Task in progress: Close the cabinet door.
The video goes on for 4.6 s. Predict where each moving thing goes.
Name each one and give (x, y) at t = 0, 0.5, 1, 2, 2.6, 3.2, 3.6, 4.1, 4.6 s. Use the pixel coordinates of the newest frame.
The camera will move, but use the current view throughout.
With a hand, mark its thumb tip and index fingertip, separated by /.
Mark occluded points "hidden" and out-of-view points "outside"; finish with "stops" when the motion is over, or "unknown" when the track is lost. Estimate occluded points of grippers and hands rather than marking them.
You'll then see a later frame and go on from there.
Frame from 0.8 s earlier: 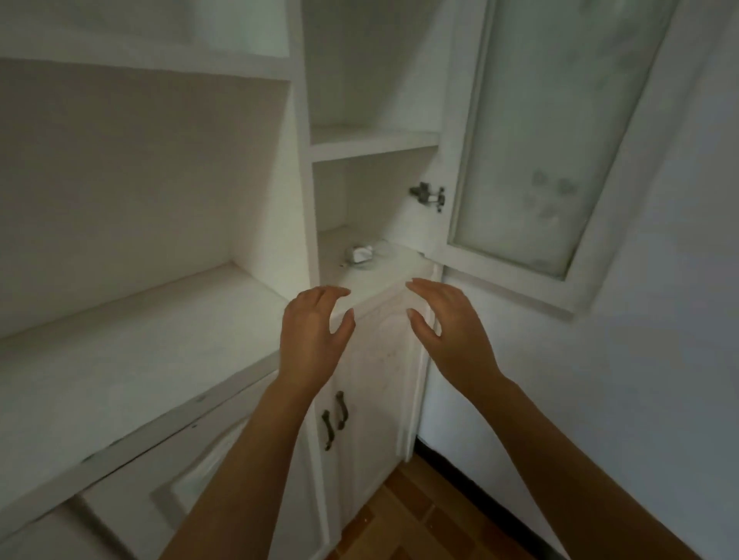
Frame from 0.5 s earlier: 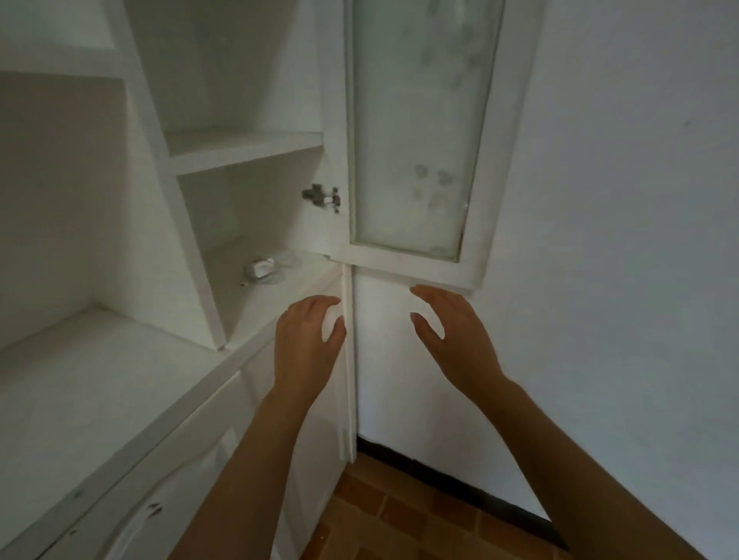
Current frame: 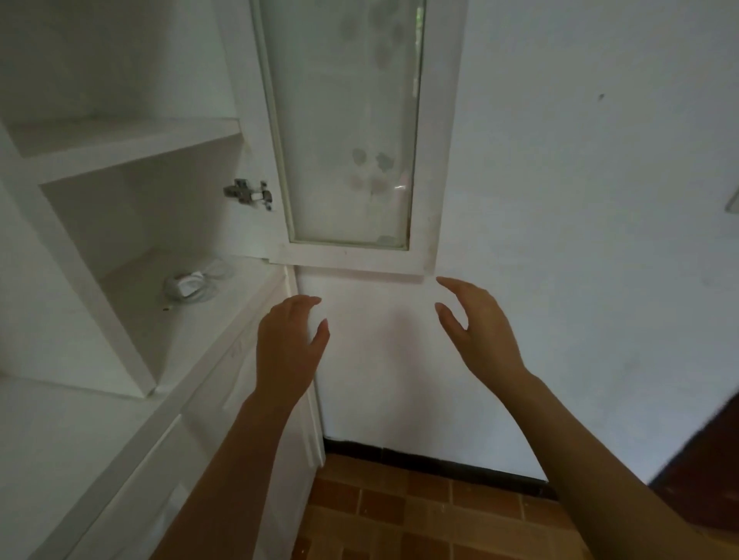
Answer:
white glass-paneled cabinet door: (344, 133) (344, 133) (365, 129) (353, 139) (326, 156) (234, 156) (209, 148) (187, 144) (183, 148)
left hand: (323, 323)/(318, 302) (358, 258)/(349, 226) (373, 244)/(367, 205) (368, 279)/(360, 231) (375, 320)/(339, 266) (269, 344)/(226, 294) (229, 353)/(148, 300) (176, 353)/(66, 324) (164, 350)/(70, 322)
right hand: (437, 305)/(438, 276) (454, 232)/(460, 208) (440, 196)/(442, 170) (439, 219)/(425, 198) (407, 245)/(377, 222) (273, 264)/(242, 218) (218, 264)/(196, 202) (143, 285)/(137, 208) (124, 291)/(129, 208)

